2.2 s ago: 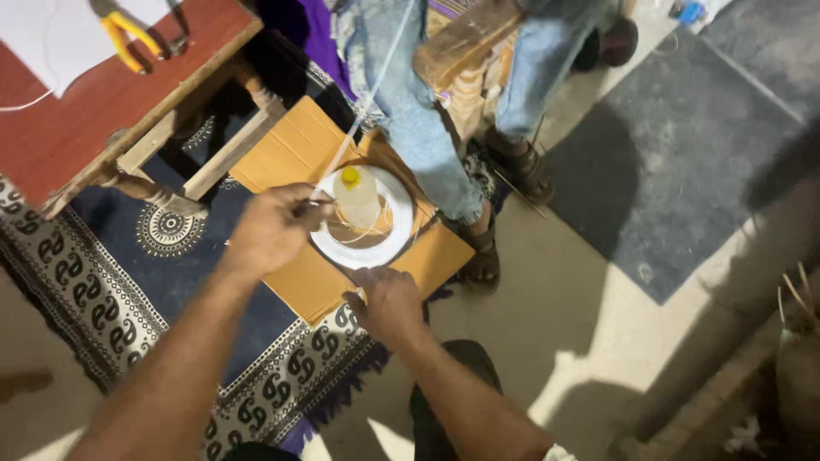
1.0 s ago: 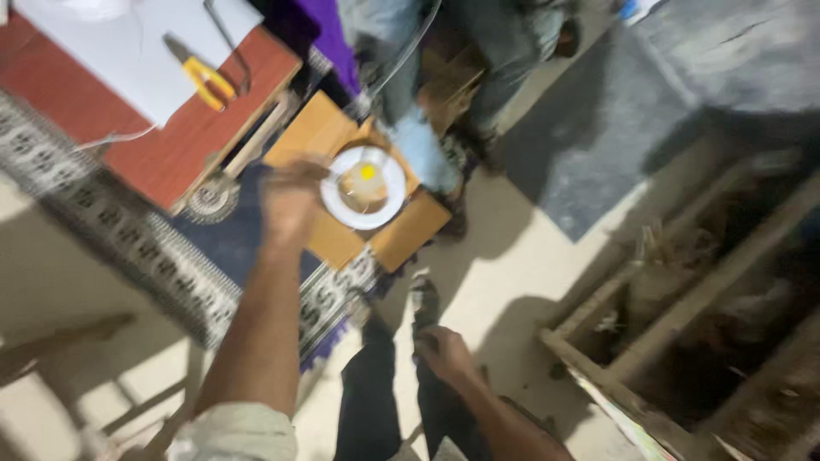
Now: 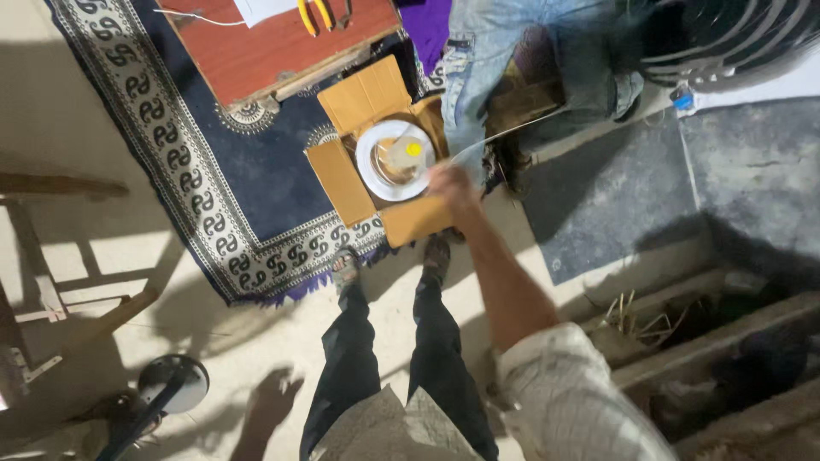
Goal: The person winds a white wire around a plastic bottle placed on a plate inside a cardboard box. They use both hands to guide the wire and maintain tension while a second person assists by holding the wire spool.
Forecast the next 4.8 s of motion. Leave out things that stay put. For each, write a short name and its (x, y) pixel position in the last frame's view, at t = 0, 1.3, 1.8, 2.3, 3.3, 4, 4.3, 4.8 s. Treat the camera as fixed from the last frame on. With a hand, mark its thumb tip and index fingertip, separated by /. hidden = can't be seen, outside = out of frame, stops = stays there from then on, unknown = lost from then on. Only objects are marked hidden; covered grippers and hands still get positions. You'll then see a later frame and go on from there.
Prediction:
white wire strand: (451, 161) (408, 219) (413, 225) (405, 199) (463, 222) (453, 208) (421, 263) (530, 180)
left hand: (307, 365)/(294, 346) (344, 360)/(339, 352) (358, 348)/(352, 340) (378, 256)/(352, 212) (487, 230)/(467, 215) (392, 274)/(375, 287) (524, 195)/(493, 197) (403, 284)/(394, 272)
right hand: (434, 186)/(433, 192) (403, 212)/(407, 218) (434, 206)/(430, 211) (435, 185)/(424, 188) (413, 295)/(400, 241) (515, 225)/(495, 163) (387, 356)/(365, 317) (646, 142)/(617, 108)

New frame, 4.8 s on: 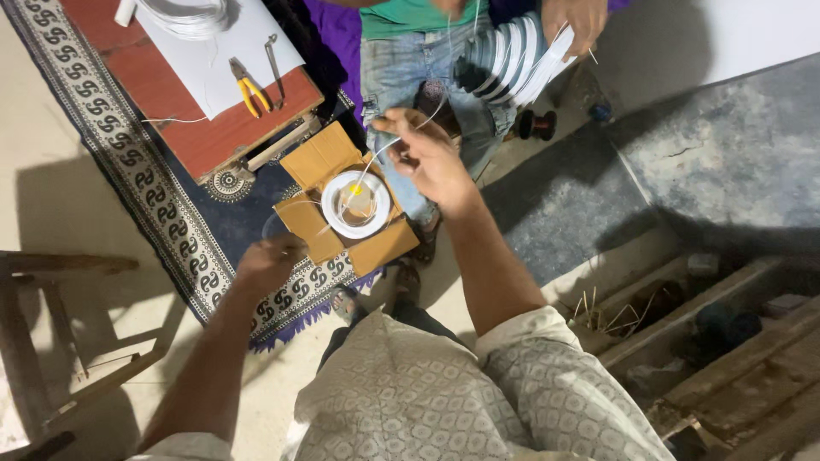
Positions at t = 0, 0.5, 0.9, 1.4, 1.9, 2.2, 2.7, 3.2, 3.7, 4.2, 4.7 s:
white wire strand: (366, 168) (363, 180) (391, 135) (406, 146) (383, 190) (441, 199) (406, 230) (312, 141) (431, 191) (380, 183) (372, 132)
left hand: (314, 247)/(313, 244) (378, 168)/(355, 130) (337, 221)/(324, 200) (309, 247)/(302, 235) (385, 201)/(381, 189) (385, 207)/(382, 208) (355, 257)/(352, 255) (328, 168)/(333, 165) (423, 216)/(417, 194) (379, 234)/(377, 224) (339, 310)/(321, 301)
right hand: (401, 134)/(388, 120) (342, 193)/(338, 182) (397, 145)/(390, 140) (420, 141)/(412, 142) (409, 165)/(396, 162) (456, 173)/(443, 176) (421, 232)/(417, 225) (392, 238)/(394, 232) (390, 207)/(393, 183) (382, 184)/(383, 178) (361, 162)/(350, 141)

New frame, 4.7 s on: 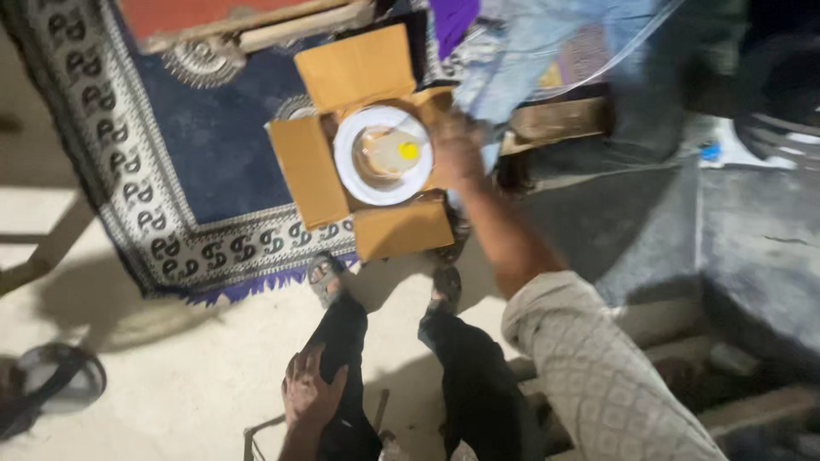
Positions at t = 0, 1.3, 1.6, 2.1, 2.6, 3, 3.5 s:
white wire strand: (471, 128) (584, 178) (499, 308) (425, 321) (490, 308) (473, 330) (467, 309)
left hand: (345, 370)/(321, 346) (434, 186)/(437, 171) (444, 306)/(445, 273) (554, 356)/(536, 302) (397, 274)/(396, 264) (440, 316)/(433, 277) (573, 364)/(551, 304)
right hand: (437, 164)/(433, 128) (613, 291)/(635, 261) (489, 329)/(507, 291) (452, 262)/(443, 236) (524, 297)/(512, 289) (473, 323)/(475, 277) (541, 289)/(476, 247)

